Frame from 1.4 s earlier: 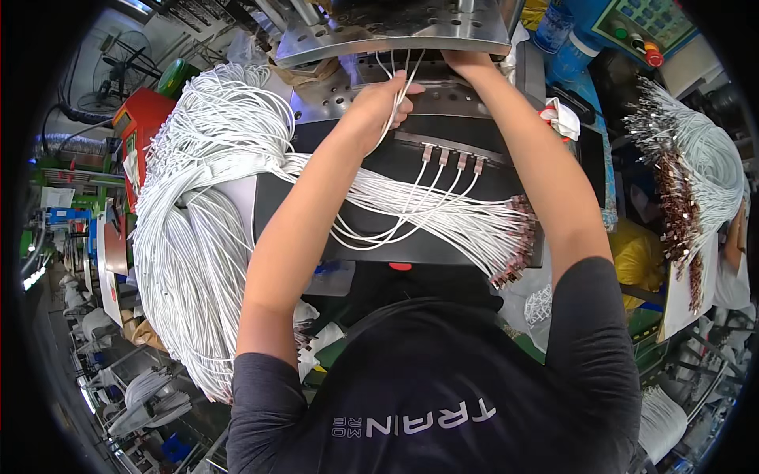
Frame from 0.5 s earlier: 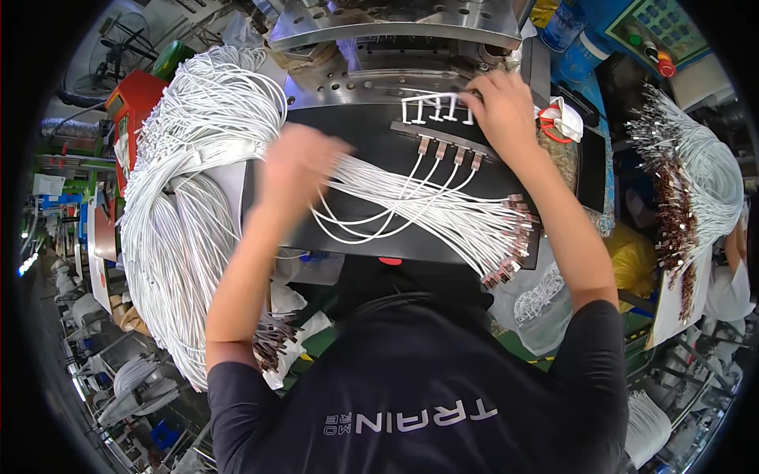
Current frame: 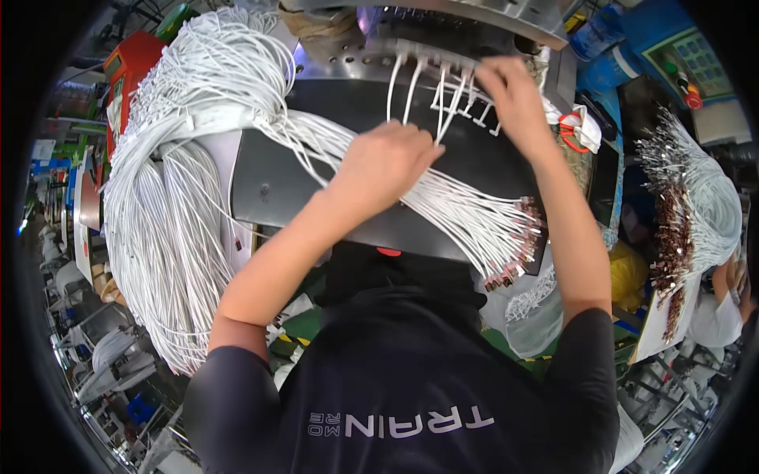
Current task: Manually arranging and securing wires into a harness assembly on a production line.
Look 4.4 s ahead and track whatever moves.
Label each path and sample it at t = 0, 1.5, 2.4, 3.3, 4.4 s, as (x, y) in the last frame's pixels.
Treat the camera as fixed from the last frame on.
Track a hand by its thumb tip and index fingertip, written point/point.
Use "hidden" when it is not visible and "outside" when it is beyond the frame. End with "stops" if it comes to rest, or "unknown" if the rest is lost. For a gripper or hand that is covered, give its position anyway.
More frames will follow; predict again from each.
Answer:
white plastic molding runner: (466, 107) (466, 107) (466, 107) (466, 107) (597, 277)
set of four white cables: (423, 116) (414, 82) stops
bundle of white USB cables: (451, 207) (451, 207) (451, 207) (451, 207) (430, 183)
left hand: (434, 152)/(423, 145) (415, 40)/(410, 11) (325, 229)/(333, 232) (423, 287)/(416, 256) (334, 129)/(334, 118)
right hand: (484, 75)/(487, 60) (448, 43)/(462, 28) (520, 301)/(526, 289) (576, 240)/(561, 252) (574, 248)/(592, 237)

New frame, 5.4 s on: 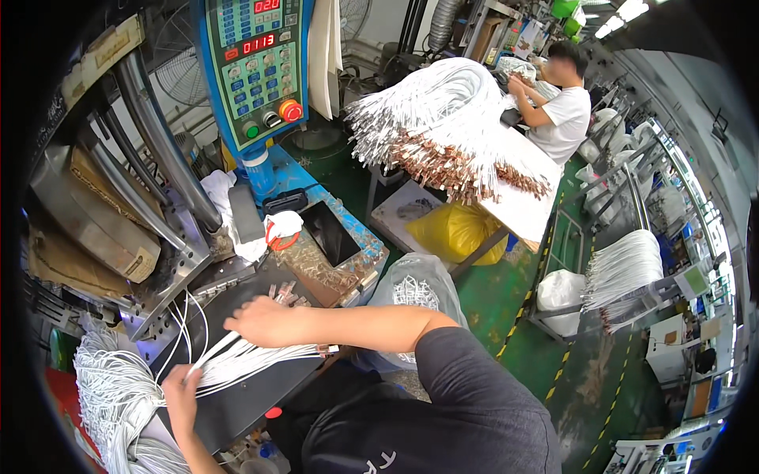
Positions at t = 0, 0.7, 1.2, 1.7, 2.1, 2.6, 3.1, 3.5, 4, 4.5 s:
metal connector jig bar: (225, 286) (225, 286) (225, 286) (212, 288) (223, 293) (225, 299) (226, 302) (226, 307) (227, 306) (242, 301)
set of four white cables: (219, 346) (240, 374) (252, 353) (219, 334) (240, 330) (240, 333) (240, 337) (237, 341) (238, 344) (256, 334)
bundle of white USB cables: (249, 358) (273, 358) stops
left hand: (192, 375)/(190, 373) (240, 378)/(255, 383) (254, 351)/(267, 350) (207, 310)/(221, 308) (240, 319)/(246, 320) (247, 321)/(249, 324) (241, 323)/(245, 327) (233, 321)/(241, 330) (228, 320)/(237, 326) (229, 316)/(240, 327)
right hand: (251, 324)/(242, 317) (243, 360)/(237, 352) (233, 327)/(226, 331) (240, 284)/(225, 272) (239, 292)/(229, 292) (238, 294)/(230, 298) (244, 307)/(235, 301) (236, 317)/(231, 300) (242, 324)/(241, 302) (256, 315)/(249, 299)

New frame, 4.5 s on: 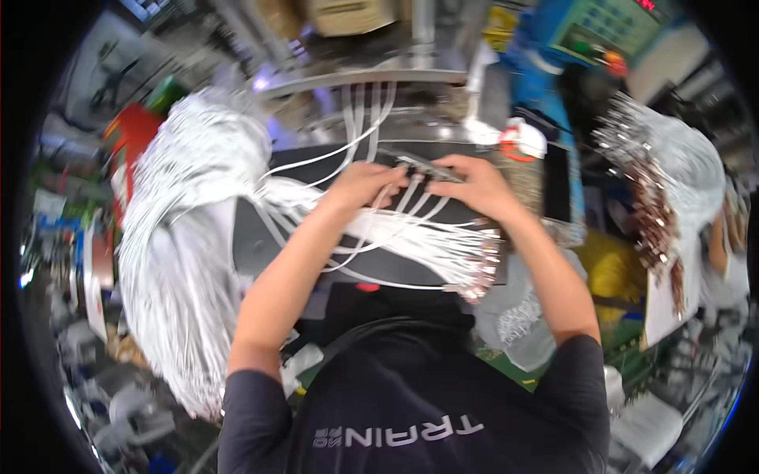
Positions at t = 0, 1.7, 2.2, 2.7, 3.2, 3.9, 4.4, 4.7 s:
metal connector jig bar: hidden (380, 97) (407, 139) stops
metal connector jig bar: (425, 166) (412, 178) (409, 168) hidden hidden hidden hidden hidden
white plastic molding runner: hidden (363, 113) (402, 153) stops
set of four white cables: (368, 118) (139, 182) hidden hidden hidden hidden hidden hidden
set of four white cables: (409, 204) (400, 219) (404, 207) (371, 95) (359, 138) (364, 123) (352, 133) (352, 133)
left hand: (402, 168)/(401, 186) (151, 164)/(149, 179) (408, 240)/(404, 231) (384, 123)/(371, 132) (353, 101)/(347, 82) (356, 94)/(353, 74) (325, 249)/(337, 253) (296, 292)/(306, 294)
right hand: (434, 190)/(435, 169) (385, 88)/(392, 77) (451, 179)/(443, 163) (396, 59)/(397, 52) (363, 99)/(364, 73) (377, 96)/(387, 75) (554, 182)/(549, 173) (472, 316)/(475, 305)

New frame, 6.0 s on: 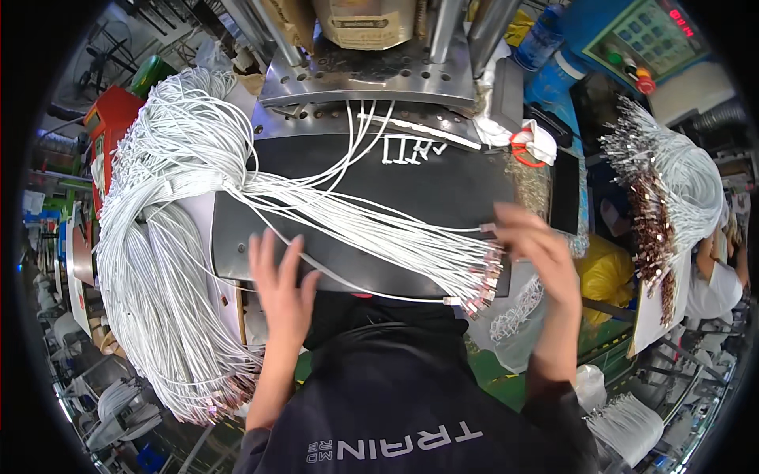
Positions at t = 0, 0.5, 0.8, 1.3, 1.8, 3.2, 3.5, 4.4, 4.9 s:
metal connector jig bar: (421, 128) (421, 128) (421, 128) (421, 128) (421, 128) (420, 151) (410, 154) (425, 153) (419, 159)
white plastic molding runner: (413, 150) (553, 302) hidden hidden hidden hidden hidden hidden hidden
set of four white cables: hidden hidden (393, 182) (411, 161) (391, 201) (391, 186) (392, 191) (391, 197) (399, 198)
left hand: (315, 275)/(300, 244) (337, 245)/(342, 180) (280, 186)/(279, 159) (312, 183)/(309, 180) (377, 193)/(355, 199) (415, 185)/(412, 185) (418, 188)/(413, 191) (403, 170)/(406, 183) (396, 172)/(396, 183)
right hand: (517, 240)/(499, 236) (560, 269)/(548, 279) (566, 273)/(564, 269) (449, 195)/(442, 158) (438, 199)/(426, 177) (429, 153)/(418, 153) (432, 153)/(417, 153) (424, 172)/(423, 161) (426, 186)/(428, 171)

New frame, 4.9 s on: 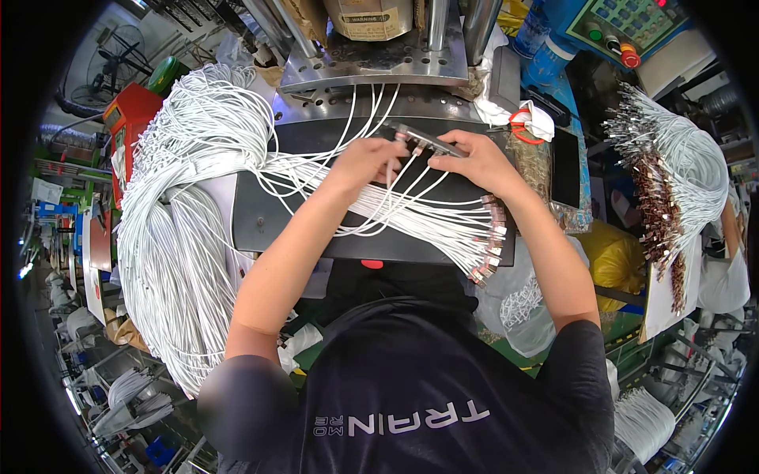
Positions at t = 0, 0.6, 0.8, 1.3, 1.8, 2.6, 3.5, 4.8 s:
metal connector jig bar: (427, 139) (432, 135) (428, 142) (423, 149) (420, 160) (420, 160) hidden hidden
set of four white cables: (371, 113) (371, 113) (371, 113) (371, 113) (363, 91) hidden hidden hidden
set of four white cables: (409, 175) (411, 175) (408, 180) (412, 189) (406, 201) (410, 198) (390, 64) (381, 107)
left hand: (406, 151)/(406, 162) (395, 156)/(399, 170) (393, 153)/(397, 171) (404, 158)/(397, 175) (388, 86)/(393, 97) (383, 232)/(393, 216) (404, 80)/(397, 91) (303, 276)/(329, 284)
right hand: (434, 163)/(436, 151) (438, 160)/(441, 148) (438, 169)/(440, 154) (441, 168)/(444, 154) (417, 31)/(425, 26) (452, 131)/(448, 106) (421, 33)/(425, 34) (546, 264)/(538, 270)

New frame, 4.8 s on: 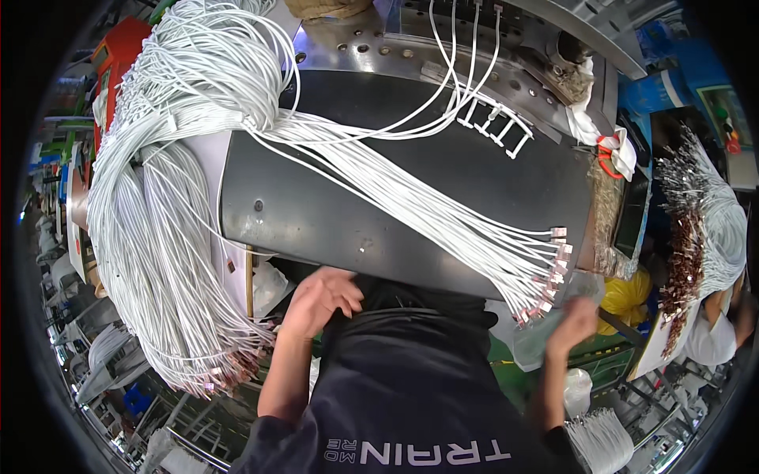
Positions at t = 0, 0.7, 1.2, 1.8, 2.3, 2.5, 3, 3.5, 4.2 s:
white plastic molding runner: (493, 123) (493, 123) (493, 123) (493, 123) (493, 123) (493, 123) (493, 123) (493, 123) (635, 304)
bundle of white USB cables: (445, 223) (445, 223) (445, 223) (471, 207) (484, 215) (477, 215) (469, 210) stops
left hand: (313, 278)/(344, 289) (288, 248)/(296, 242) (314, 249)/(327, 255) (489, 253)/(507, 206) (486, 254)/(507, 201) (401, 209)/(421, 157) (321, 137)/(326, 129) (324, 135)/(322, 126) (353, 153)/(352, 142)
right hand: (579, 300)/(568, 301) (481, 304)/(481, 290) (460, 300)/(456, 287) (612, 213)/(645, 210) (625, 212)/(649, 209) (631, 224)/(636, 222) (621, 229)/(632, 226) (626, 227)/(635, 227) (643, 302)/(633, 299)

